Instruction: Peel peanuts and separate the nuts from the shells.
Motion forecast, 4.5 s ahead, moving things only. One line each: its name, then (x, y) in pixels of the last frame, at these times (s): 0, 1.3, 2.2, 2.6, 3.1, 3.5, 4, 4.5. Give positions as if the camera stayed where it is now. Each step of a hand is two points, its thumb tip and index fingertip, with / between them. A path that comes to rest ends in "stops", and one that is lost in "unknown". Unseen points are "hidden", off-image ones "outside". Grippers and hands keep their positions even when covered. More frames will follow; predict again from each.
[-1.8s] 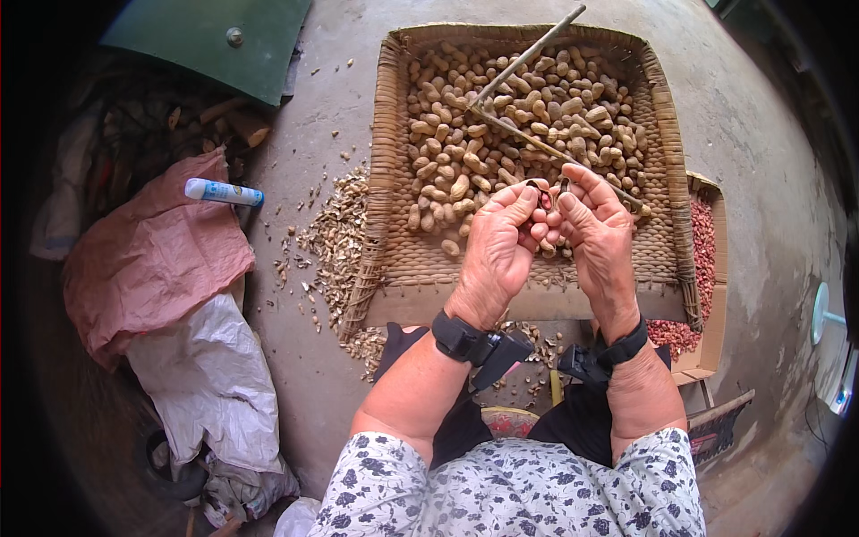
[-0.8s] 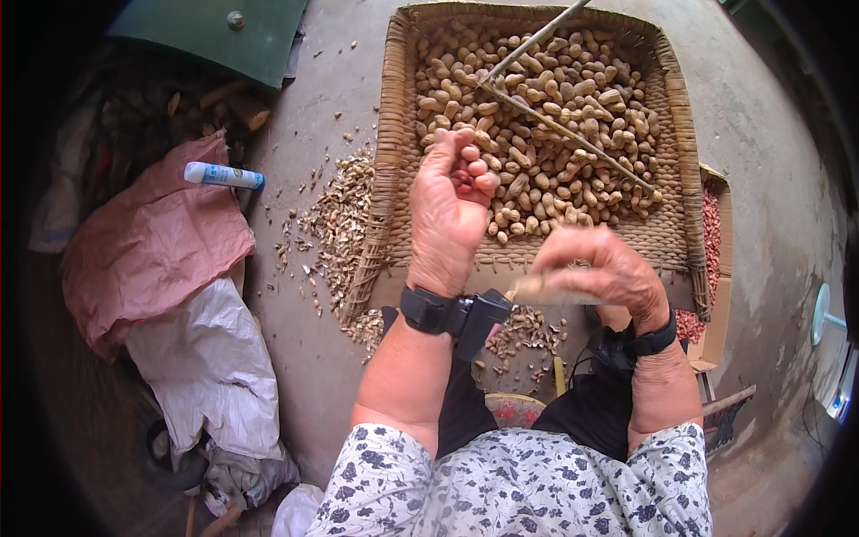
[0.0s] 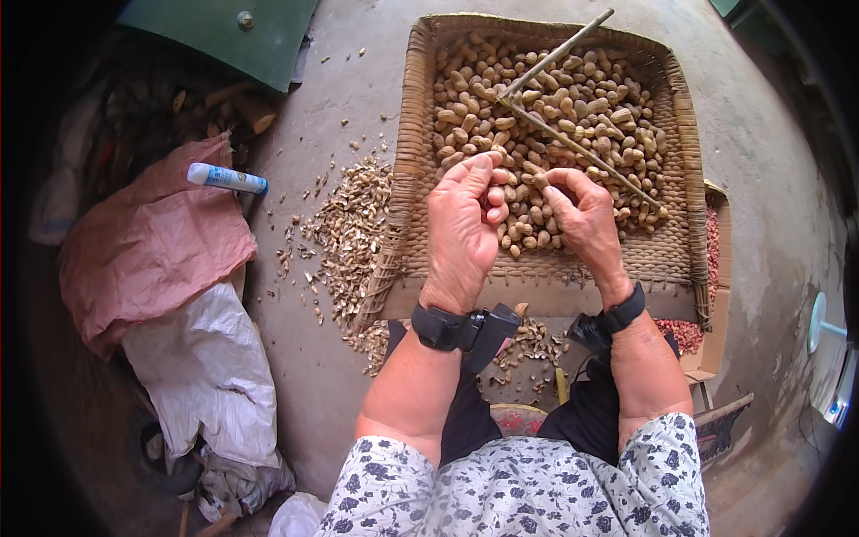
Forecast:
peanut pod: (541, 181) (574, 192) (575, 184) (587, 186) (521, 308) hidden hidden hidden
handful of red peanut kernels: (485, 204) hidden (560, 221) (552, 217) (484, 188) (707, 235) hidden hidden
left hand: (483, 156)/(492, 155) (577, 196)/(578, 191) (562, 180)/(577, 175) (543, 170)/(567, 176) (454, 146)/(490, 148) (734, 183)/(725, 212) (685, 168)/(695, 191) (520, 197)/(528, 195)
right hand: (547, 192)/(544, 182) (572, 206)/(567, 180) (595, 190)/(595, 174) (586, 194)/(586, 173) (528, 326)/(529, 312) (490, 357)/(484, 352) (524, 322)/(517, 313) (611, 240)/(608, 232)

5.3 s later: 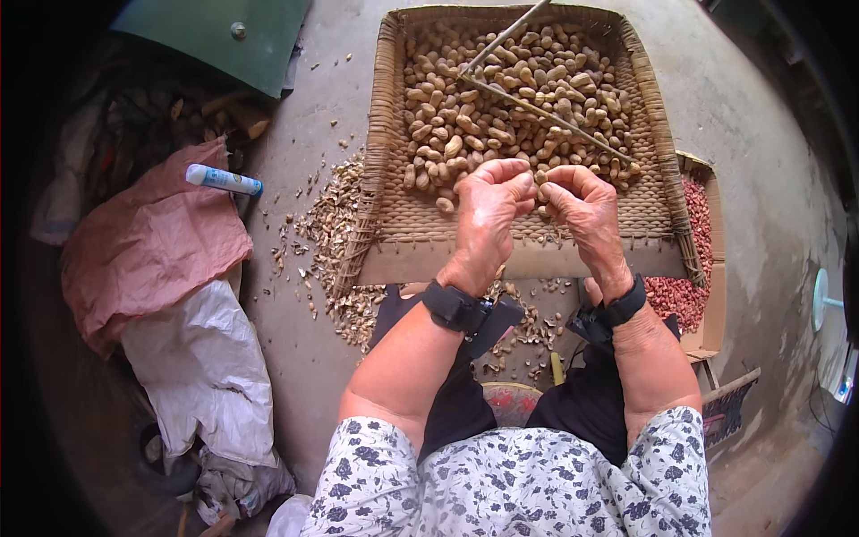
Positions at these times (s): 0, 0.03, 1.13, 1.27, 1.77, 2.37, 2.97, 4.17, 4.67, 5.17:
peanut pod: (540, 179) (540, 179) (554, 171) (552, 165) (564, 161) hidden hidden hidden hidden hidden
left hand: (527, 170)/(523, 161) (532, 173)/(529, 164) (554, 171)/(555, 163) (550, 164)/(554, 159) (544, 161)/(556, 151) (493, 138)/(503, 142) (508, 148)/(513, 145) (560, 173)/(564, 169) (555, 169)/(558, 168) (544, 163)/(552, 160)
right hand: (546, 183)/(546, 182) (545, 184)/(544, 184) (551, 179)/(551, 158) (554, 178)/(554, 157) (579, 167)/(579, 148) (577, 206)/(570, 191) (556, 176)/(561, 166) (566, 168)/(558, 160) (552, 180)/(550, 161) (559, 174)/(560, 157)

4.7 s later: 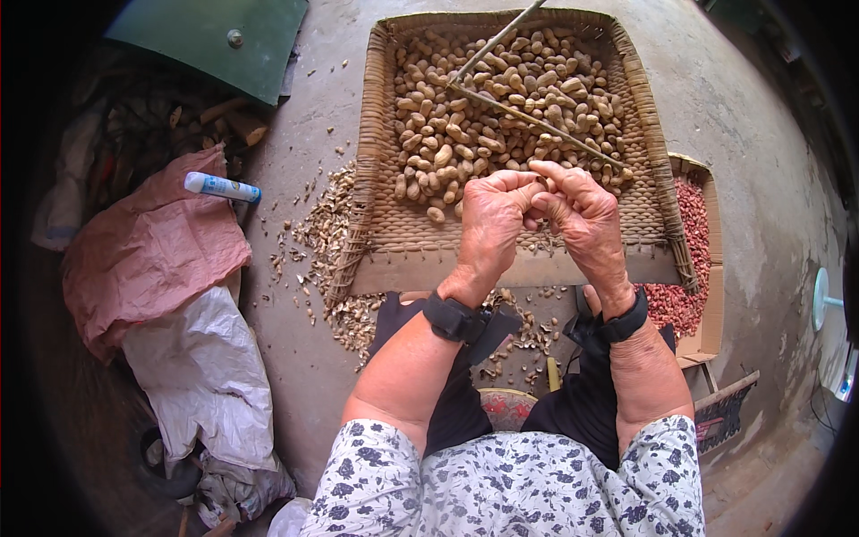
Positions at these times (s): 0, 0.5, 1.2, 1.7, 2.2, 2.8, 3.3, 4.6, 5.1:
peanut pod: (542, 183) (548, 180) (537, 185) (536, 242) hidden hidden hidden hidden hidden
peanut pod: hidden hidden hidden hidden hidden (542, 186) (546, 193) (539, 190) (524, 213)
left hand: (543, 184)/(546, 182) (533, 178)/(541, 174) (532, 180)/(542, 167) (492, 155)/(505, 155) (488, 153)/(498, 157) (538, 188)/(540, 181) (555, 203)/(558, 192) (534, 191)/(542, 176) (494, 166)/(509, 171)
right hand: (540, 195)/(538, 175) (547, 189)/(548, 171) (550, 185)/(543, 183) (549, 245)/(541, 225) (537, 224)/(542, 215) (550, 193)/(548, 180) (541, 203)/(536, 184) (552, 187)/(539, 192) (533, 217)/(536, 208)

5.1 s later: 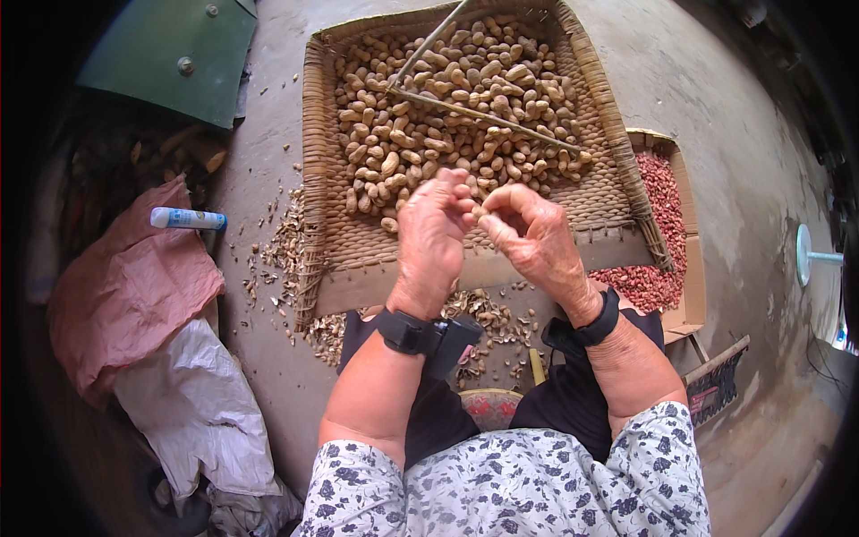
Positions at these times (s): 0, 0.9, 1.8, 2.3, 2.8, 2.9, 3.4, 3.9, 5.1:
peanut pod: hidden (522, 186) (495, 188) (497, 189) (502, 188) (502, 186) (510, 177) (495, 183) hidden
left hand: (444, 167)/(461, 170) (458, 171)/(464, 166) (493, 186)/(495, 180) (499, 192)/(499, 189) (494, 189)/(496, 184) (494, 186)/(497, 181) (486, 182)/(489, 174) (483, 183)/(486, 171) (416, 153)/(430, 155)
right hand: (489, 215)/(492, 205) (522, 184)/(520, 178) (502, 190)/(490, 189) (499, 199)/(493, 194) (513, 186)/(500, 187) (517, 183)/(502, 184) (522, 177)/(506, 174) (510, 180)/(502, 175) (526, 183)/(522, 171)

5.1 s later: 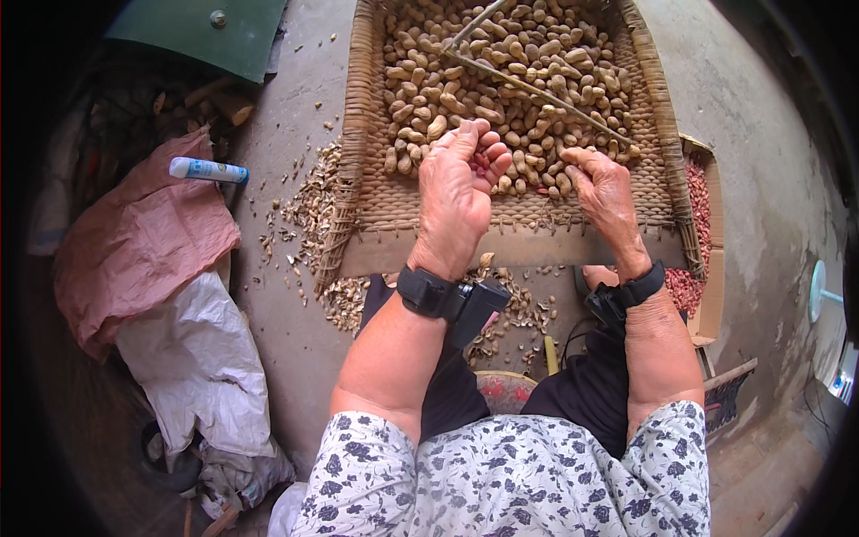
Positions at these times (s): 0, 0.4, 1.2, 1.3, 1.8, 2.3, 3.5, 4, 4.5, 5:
peanut pod: hidden hidden (553, 164) (549, 163) (551, 152) (542, 153) (536, 157) (536, 154) (529, 155) (518, 155)
handful of red peanut kernels: (479, 164) (491, 170) (504, 180) hidden hidden hidden hidden hidden hidden (502, 182)
left hand: (466, 119)/(479, 124) (488, 128)/(496, 129) (506, 138)/(510, 137) (513, 143)/(517, 142) (544, 155)/(547, 149) (543, 160)/(542, 154) (522, 155)/(531, 150) (517, 151)/(524, 147) (518, 152)/(526, 151) (499, 136)/(515, 146)
right hand: (571, 167)/(567, 155) (552, 161)/(556, 148) (561, 160)/(555, 145) (558, 165)/(551, 148) (561, 158)/(553, 145) (553, 159)/(542, 152) (554, 153)/(538, 149) (553, 154)/(537, 147) (542, 151)/(529, 146) (538, 164)/(529, 142)

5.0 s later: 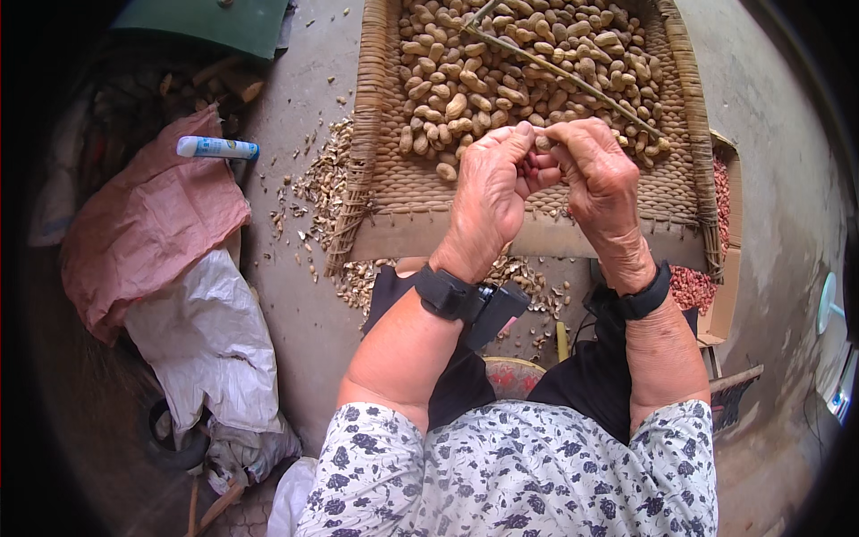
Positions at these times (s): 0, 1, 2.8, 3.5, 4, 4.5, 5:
handful of red peanut kernels: (523, 168) (453, 155) (493, 182) (444, 151) (454, 153) stops
left hand: (523, 119)/(539, 130) (448, 108)/(461, 109) (471, 126)/(505, 143) (414, 106)/(447, 115) (434, 110)/(461, 117) (433, 108)/(461, 113) (442, 109)/(461, 114)
right hand: (564, 151)/(555, 128) (569, 214)/(561, 204) (517, 158)/(510, 147) (541, 204)/(526, 183) (527, 169)/(511, 146) (547, 183)/(541, 174) (537, 167)/(538, 164)

